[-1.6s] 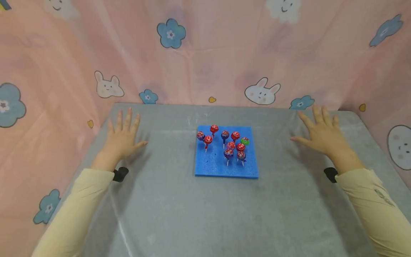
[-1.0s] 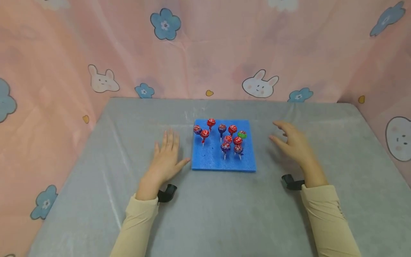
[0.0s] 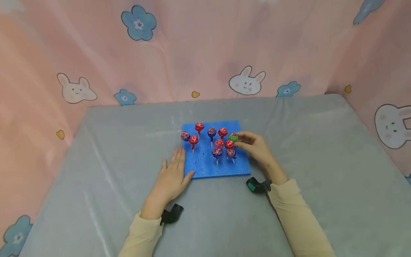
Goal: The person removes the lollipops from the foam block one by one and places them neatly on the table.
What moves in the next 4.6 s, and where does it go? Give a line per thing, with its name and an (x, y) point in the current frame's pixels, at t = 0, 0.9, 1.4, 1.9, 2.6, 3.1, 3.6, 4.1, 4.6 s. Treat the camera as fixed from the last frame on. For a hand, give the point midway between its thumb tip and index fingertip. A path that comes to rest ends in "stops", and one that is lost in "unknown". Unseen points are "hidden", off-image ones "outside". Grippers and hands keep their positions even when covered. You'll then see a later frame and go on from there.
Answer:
green lollipop: (233, 138) (233, 137) (238, 130) (245, 125) (251, 127) stops
right hand: (239, 140) (238, 141) (240, 137) (247, 133) (257, 133) (257, 134) (257, 135) (258, 132) (254, 133)

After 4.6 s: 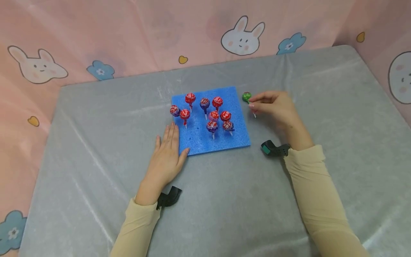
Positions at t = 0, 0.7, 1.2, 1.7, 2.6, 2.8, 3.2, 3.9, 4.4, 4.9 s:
purple lollipop: (229, 126) (229, 126) (228, 126) (229, 126) (244, 108) (247, 106) (254, 100) (268, 95) (267, 93) (259, 96)
right hand: (254, 104) (238, 120) (236, 126) (237, 129) (252, 109) (255, 106) (262, 102) (273, 96) (272, 97) (268, 100)

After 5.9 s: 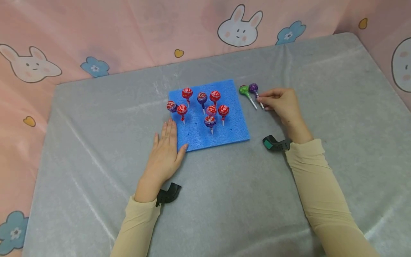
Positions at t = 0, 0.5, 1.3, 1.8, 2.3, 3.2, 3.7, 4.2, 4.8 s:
right hand: (263, 98) (263, 99) (265, 95) (263, 93) (253, 96) (236, 110) (232, 118) (231, 120) (231, 122)

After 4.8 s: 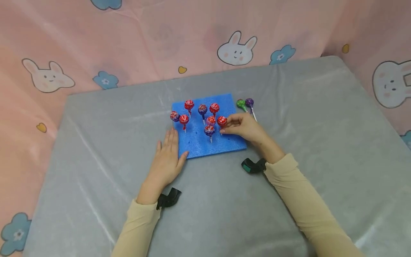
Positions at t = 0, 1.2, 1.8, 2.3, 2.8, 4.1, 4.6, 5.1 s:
red lollipop: (222, 121) (223, 122) (223, 124) (228, 113) (261, 97) (259, 97) (259, 100) (259, 103)
right hand: (228, 131) (229, 130) (229, 131) (233, 124) (261, 109) (265, 107) (266, 109) (265, 111)

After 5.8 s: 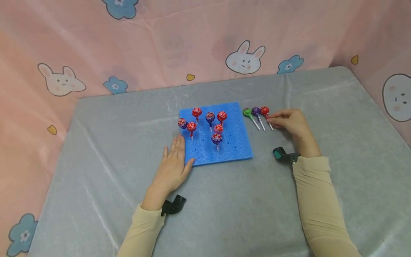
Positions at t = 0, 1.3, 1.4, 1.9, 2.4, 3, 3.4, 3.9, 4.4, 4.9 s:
purple lollipop: (217, 139) (217, 139) (217, 139) (217, 139) (214, 140) (212, 139) (213, 140) (213, 140) (215, 135) (233, 123)
right hand: (273, 120) (243, 130) (240, 132) (231, 137) (224, 141) (223, 140) (221, 140) (221, 141) (225, 136) (242, 123)

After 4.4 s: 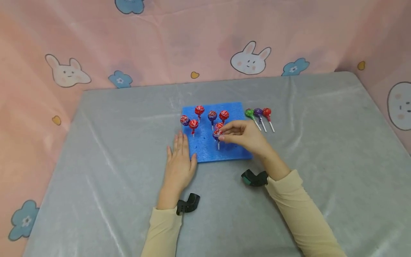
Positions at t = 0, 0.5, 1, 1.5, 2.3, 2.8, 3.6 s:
purple lollipop: (217, 134) (236, 123) (260, 112) (276, 109) (282, 111) (289, 109) (283, 109)
right hand: (226, 136) (244, 123) (268, 111) (283, 107) (288, 110) (297, 107) (288, 109)

